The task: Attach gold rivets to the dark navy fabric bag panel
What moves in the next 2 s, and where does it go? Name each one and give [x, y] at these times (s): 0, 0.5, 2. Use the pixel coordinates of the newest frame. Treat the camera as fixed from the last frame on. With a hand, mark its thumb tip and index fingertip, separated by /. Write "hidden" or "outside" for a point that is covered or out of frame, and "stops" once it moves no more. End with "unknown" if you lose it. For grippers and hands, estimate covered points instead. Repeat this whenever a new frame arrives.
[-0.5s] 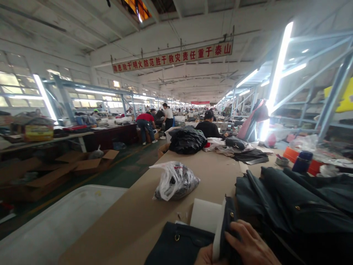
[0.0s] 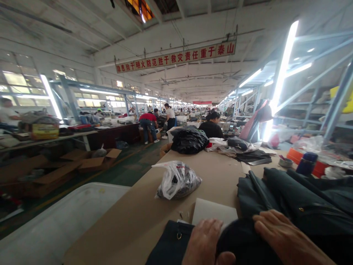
dark navy bag panel: [240, 241] outside outside
left hand: outside/[228, 231] outside [215, 243]/[224, 242]
right hand: [269, 238]/[254, 232] outside [249, 242]/[243, 233]

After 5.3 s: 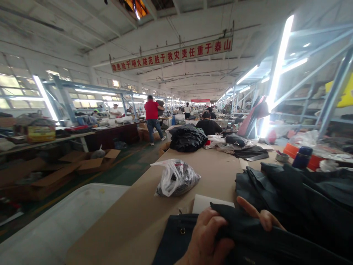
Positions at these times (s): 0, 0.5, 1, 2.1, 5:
dark navy bag panel: [254, 239] [266, 242] outside outside [211, 221]
left hand: [231, 242]/[228, 230] [232, 248]/[220, 249] unknown

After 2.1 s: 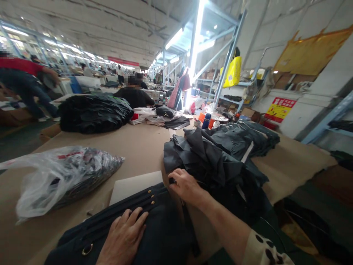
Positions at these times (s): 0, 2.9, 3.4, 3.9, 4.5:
dark navy bag panel: [152, 236] [59, 259] stops
dark navy bag panel: hidden [146, 210] [128, 243] hidden outside
left hand: [140, 226]/[148, 214] [154, 217]/[155, 208] [44, 239]/[42, 226] [116, 264]/[123, 242] outside

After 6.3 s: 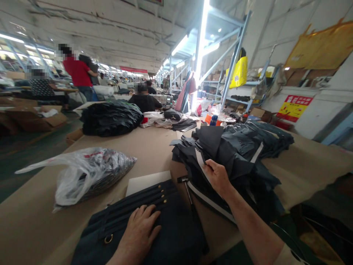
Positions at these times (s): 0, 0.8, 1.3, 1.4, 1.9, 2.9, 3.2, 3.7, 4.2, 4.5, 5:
dark navy bag panel: [205, 155] [144, 213] hidden hidden hidden hidden outside outside [134, 240] stops
dark navy panel with white strip: hidden hidden hidden hidden hidden [170, 194] [170, 194] [170, 194] [172, 181] [173, 176] [187, 168]
left hand: [157, 225]/[161, 214] [152, 206]/[150, 199] [147, 211]/[152, 198] [150, 231]/[156, 209] [152, 257]/[165, 214] unknown
right hand: [204, 166]/[206, 172] [181, 202]/[171, 189] [183, 186]/[175, 183] [164, 213]/[154, 213] [161, 233]/[162, 228] [176, 250]/[173, 248] [168, 217]/[174, 221] [169, 205]/[174, 208] [170, 199]/[166, 195] [175, 193]/[167, 187] [194, 171]/[189, 172]

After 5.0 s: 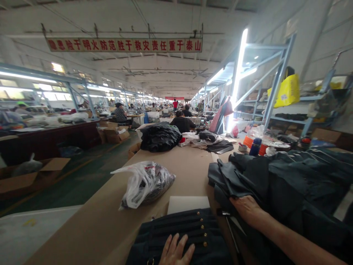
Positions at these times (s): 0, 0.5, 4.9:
dark navy panel with white strip: [234, 197] [228, 206] [241, 210]
left hand: [181, 255]/[194, 245] outside/[196, 247] [138, 168]/[137, 174]
right hand: [239, 203]/[232, 202] [236, 227]/[224, 223] [187, 255]/[181, 260]

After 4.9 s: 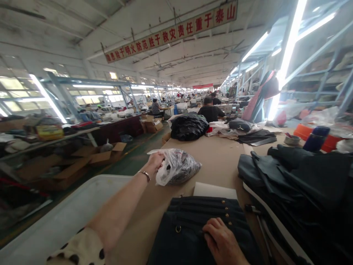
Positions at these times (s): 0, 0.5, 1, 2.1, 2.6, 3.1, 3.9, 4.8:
handful of small gold fittings: hidden hidden hidden [216, 196] [220, 193] [217, 195] [206, 193] [225, 199]
right hand: [209, 235]/[203, 236] [210, 232]/[204, 234] [209, 232]/[204, 231] [223, 195]/[219, 194] [225, 193]/[221, 192] [229, 199]/[223, 198] [223, 230]/[222, 227] [227, 202]/[229, 199]

